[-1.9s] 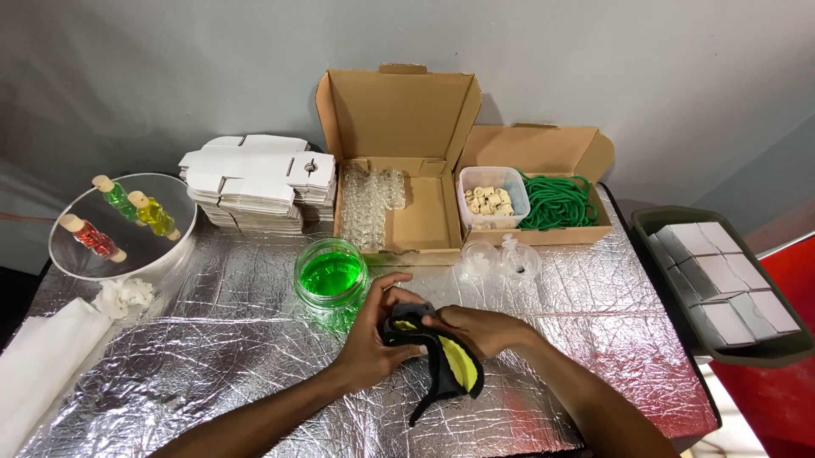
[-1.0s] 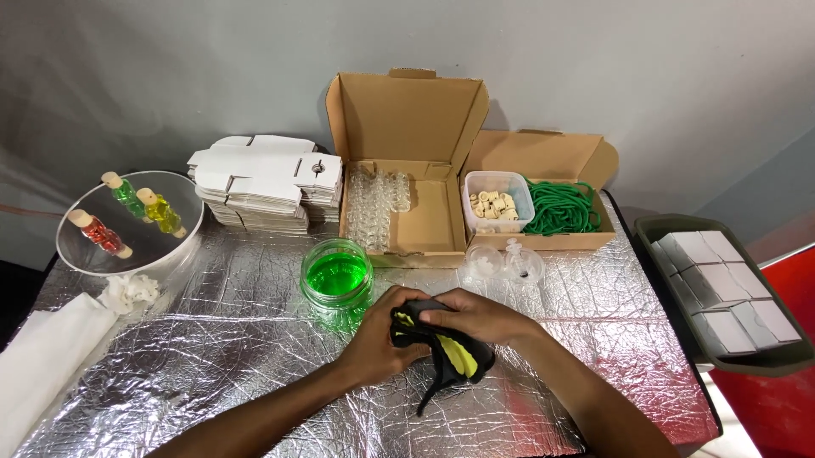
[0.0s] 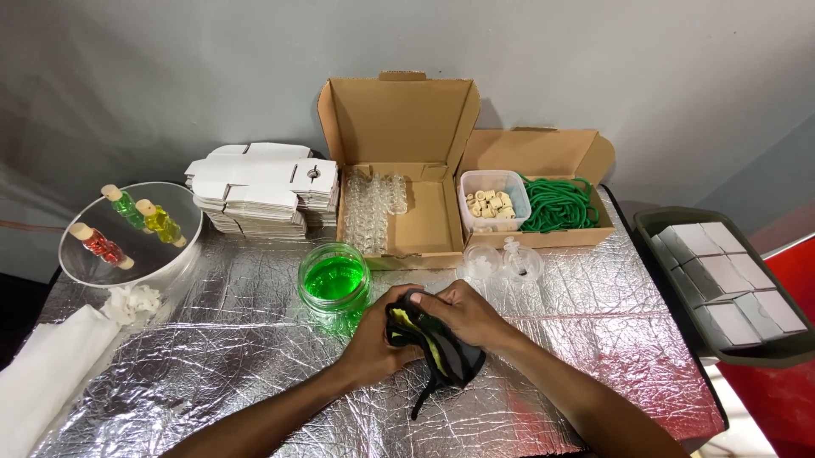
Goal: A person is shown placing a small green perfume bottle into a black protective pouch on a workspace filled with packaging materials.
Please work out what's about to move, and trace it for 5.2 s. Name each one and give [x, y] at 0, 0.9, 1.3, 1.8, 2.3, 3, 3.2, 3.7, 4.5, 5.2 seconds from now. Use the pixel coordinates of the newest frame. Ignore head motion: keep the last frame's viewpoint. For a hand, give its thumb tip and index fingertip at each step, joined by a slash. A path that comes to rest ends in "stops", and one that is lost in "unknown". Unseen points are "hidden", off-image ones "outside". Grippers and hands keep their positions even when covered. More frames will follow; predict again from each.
dark gray and yellow cloth: [438, 345] [443, 357] [438, 332] [438, 324] [441, 320] [445, 324] [446, 324] [447, 326] [452, 311] [489, 352]
small green perfume bottle: hidden hidden hidden [434, 295] [428, 299] [423, 316] [423, 324] [425, 332] [429, 320] [416, 311]
left hand: [434, 351]/[426, 296] [408, 351]/[420, 339] [423, 342]/[413, 285] [393, 353]/[426, 285] [406, 312]/[429, 280] [430, 336]/[420, 302] [429, 346]/[415, 312] [421, 351]/[433, 305] [428, 330]/[425, 317] [418, 314]/[423, 315]
right hand: [414, 298]/[446, 326] [447, 349]/[431, 339] [432, 306]/[431, 319] [436, 274]/[436, 296] [431, 285]/[424, 289] [437, 277]/[426, 288] [435, 274]/[420, 285] [430, 276]/[429, 301] [453, 265]/[468, 289] [479, 311]/[463, 289]

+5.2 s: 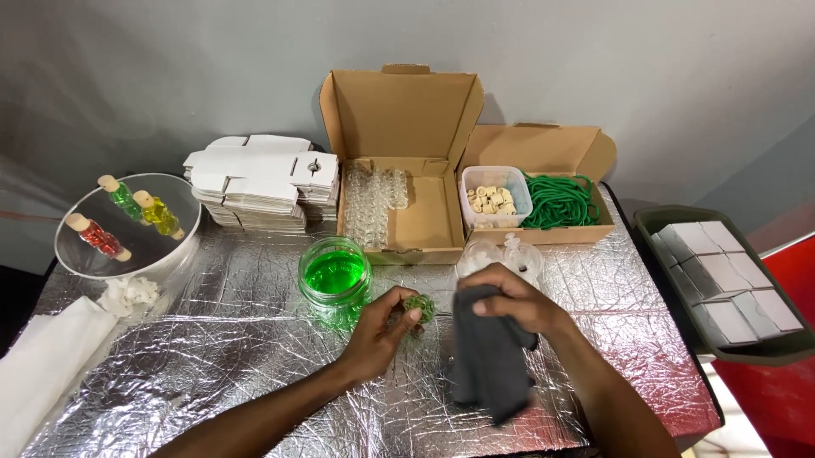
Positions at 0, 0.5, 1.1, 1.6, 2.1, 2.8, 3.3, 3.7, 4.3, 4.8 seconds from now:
dark gray and yellow cloth: [490, 350] [443, 327] [445, 335] [454, 348] [460, 345] [454, 347] [458, 345] [467, 348] [467, 343] [464, 340]
small green perfume bottle: [418, 308] [401, 294] [404, 296] [409, 302] [420, 303] [415, 305] [419, 302] [426, 315] stops
left hand: [420, 311]/[424, 312] [407, 296]/[408, 305] [409, 300]/[409, 307] [416, 307]/[415, 310] [413, 322]/[423, 299] [406, 295]/[420, 323] [418, 308]/[430, 296] [407, 317]/[423, 303] [419, 313]/[428, 286] [427, 327]/[423, 280]
right hand: [481, 309]/[465, 286] [439, 303]/[428, 287] [433, 310]/[424, 284] [439, 316]/[449, 313] [449, 307]/[452, 314] [440, 316]/[447, 308] [446, 313]/[450, 307] [451, 305]/[460, 311] [454, 309]/[457, 311] [445, 302]/[449, 307]

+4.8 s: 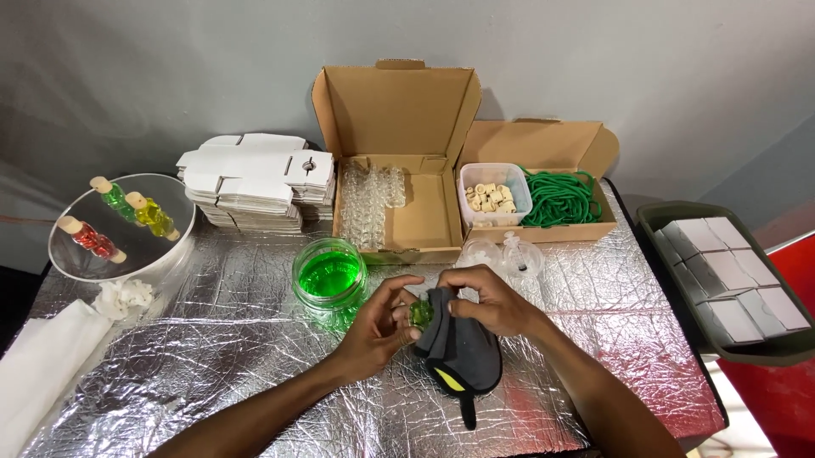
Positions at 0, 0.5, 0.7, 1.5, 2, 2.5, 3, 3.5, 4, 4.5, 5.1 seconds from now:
dark gray and yellow cloth: [461, 343] [463, 303] [469, 310] [480, 338] [475, 342] [483, 339] [484, 351] [480, 346] [464, 337] [463, 349] [462, 333]
small green perfume bottle: [419, 314] [424, 317] [424, 320] [422, 321] [416, 317] [417, 319] [420, 326] stops
left hand: [424, 330]/[420, 281] [428, 340]/[422, 296] [429, 340]/[421, 298] [429, 346]/[417, 302] [424, 339]/[415, 292] [427, 335]/[417, 292] [427, 341]/[419, 299] [432, 347]/[422, 303] [434, 351]/[423, 310] [431, 354]/[422, 310] [434, 347]/[422, 312]
right hand: [442, 304]/[446, 309] [460, 259]/[439, 266] [465, 250]/[436, 270] [449, 309]/[444, 298] [431, 307]/[425, 313] [444, 315]/[442, 312] [433, 332]/[444, 338] [428, 323]/[453, 327] [418, 322]/[431, 310] [421, 357]/[446, 330] [419, 314]/[444, 307]

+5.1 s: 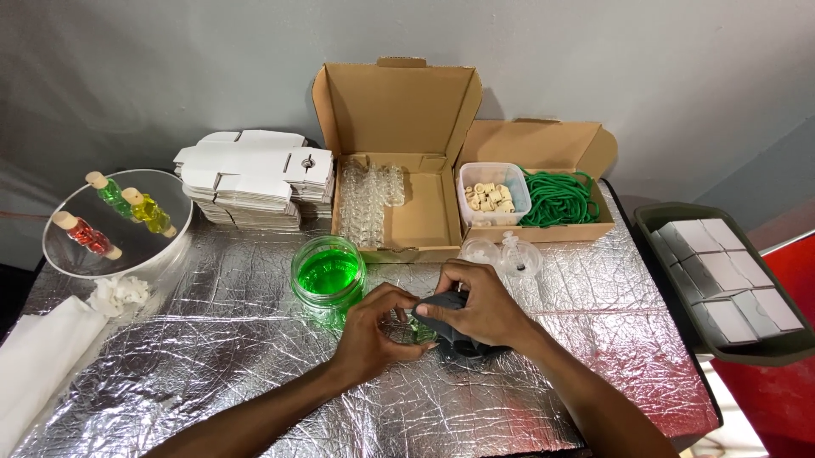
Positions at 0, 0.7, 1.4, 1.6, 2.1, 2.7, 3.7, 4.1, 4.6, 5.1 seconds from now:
dark gray and yellow cloth: [461, 331] [458, 348] [466, 332] [466, 332] [467, 341] [477, 347] [481, 338] [482, 339] [480, 338] [482, 353]
left hand: [433, 345]/[422, 310] [428, 352]/[420, 309] [433, 349]/[424, 313] [433, 353]/[425, 312] [435, 359]/[425, 314] [429, 352]/[425, 311] [437, 365]/[431, 323] [434, 358]/[429, 316] [436, 350]/[421, 307] [431, 347]/[422, 307]
right hand: [418, 311]/[443, 305] [419, 354]/[440, 331] [422, 316]/[449, 307] [425, 324]/[448, 312] [424, 340]/[446, 322] [438, 355]/[455, 332] [437, 328]/[452, 321] [436, 326]/[457, 321] [435, 320]/[451, 320] [437, 361]/[458, 350]

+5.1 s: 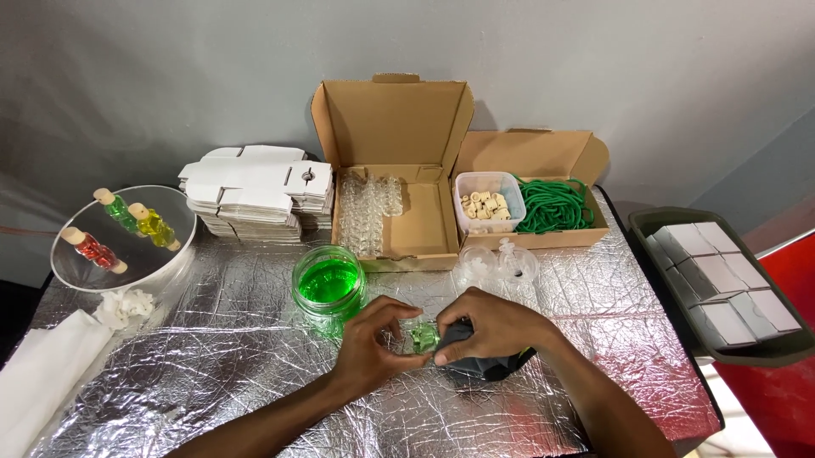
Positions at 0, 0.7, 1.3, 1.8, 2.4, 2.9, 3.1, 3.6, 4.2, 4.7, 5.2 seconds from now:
dark gray and yellow cloth: [479, 356] [472, 335] [463, 336] [457, 341] [456, 352] [458, 341] [457, 333] [458, 341] [463, 348] [478, 323] [453, 343]
right hand: [435, 365]/[455, 355] [432, 329]/[443, 320] [426, 329]/[433, 314] [425, 348]/[427, 331] [424, 368]/[422, 352] [421, 345]/[428, 322] [419, 324]/[432, 308] [422, 348]/[432, 328] [434, 368]/[441, 346] [451, 337]/[448, 326] [417, 342]/[428, 326]

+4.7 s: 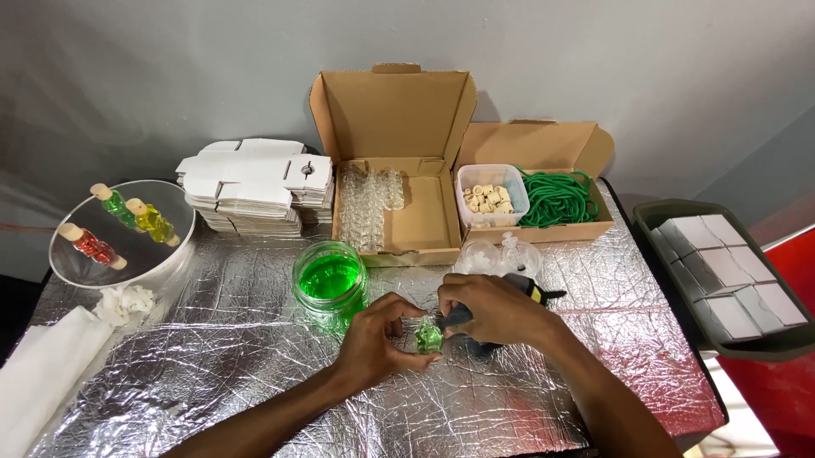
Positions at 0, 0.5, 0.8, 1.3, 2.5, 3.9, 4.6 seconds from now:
dark gray and yellow cloth: [481, 321] [456, 341] [458, 335] [463, 307] [459, 346] [462, 336] [462, 346]
right hand: [454, 335]/[451, 323] [419, 340]/[431, 323] [420, 323]/[436, 311] [423, 315]/[433, 293] [423, 351]/[431, 330] [421, 320]/[440, 311] [426, 360]/[439, 342]

